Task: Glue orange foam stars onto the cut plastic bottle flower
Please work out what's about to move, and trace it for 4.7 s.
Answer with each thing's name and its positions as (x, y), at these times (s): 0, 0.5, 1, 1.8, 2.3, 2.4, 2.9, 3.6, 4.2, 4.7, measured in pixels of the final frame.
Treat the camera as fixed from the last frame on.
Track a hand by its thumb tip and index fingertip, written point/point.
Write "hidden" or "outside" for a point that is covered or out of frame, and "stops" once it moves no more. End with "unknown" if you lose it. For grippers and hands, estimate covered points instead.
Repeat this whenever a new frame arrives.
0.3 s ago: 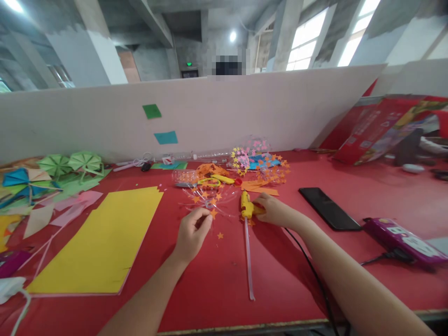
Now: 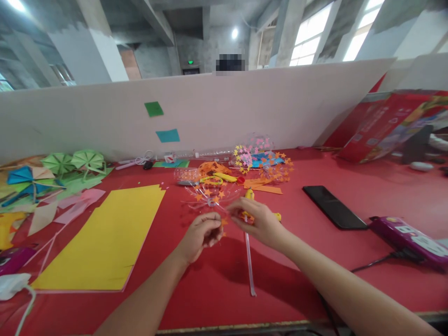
orange foam star: (224, 222) (227, 225) (233, 201) (227, 209) (225, 208) (225, 208) (225, 208) (224, 208) (225, 208) (221, 203)
left hand: (221, 223)/(218, 229) (225, 229)/(226, 236) (218, 217)/(225, 207) (218, 208)/(221, 205) (217, 210)/(223, 210) (217, 210)/(223, 210) (218, 211)/(224, 211) (218, 211)/(224, 210) (219, 211)/(224, 211) (215, 209)/(218, 208)
right hand: (236, 215)/(229, 212) (235, 220)/(235, 225) (237, 200)/(238, 203) (233, 210)/(232, 213) (229, 206)/(231, 210) (229, 207)/(231, 210) (228, 206)/(231, 210) (228, 209)/(228, 209) (226, 209)/(229, 209) (246, 191)/(245, 194)

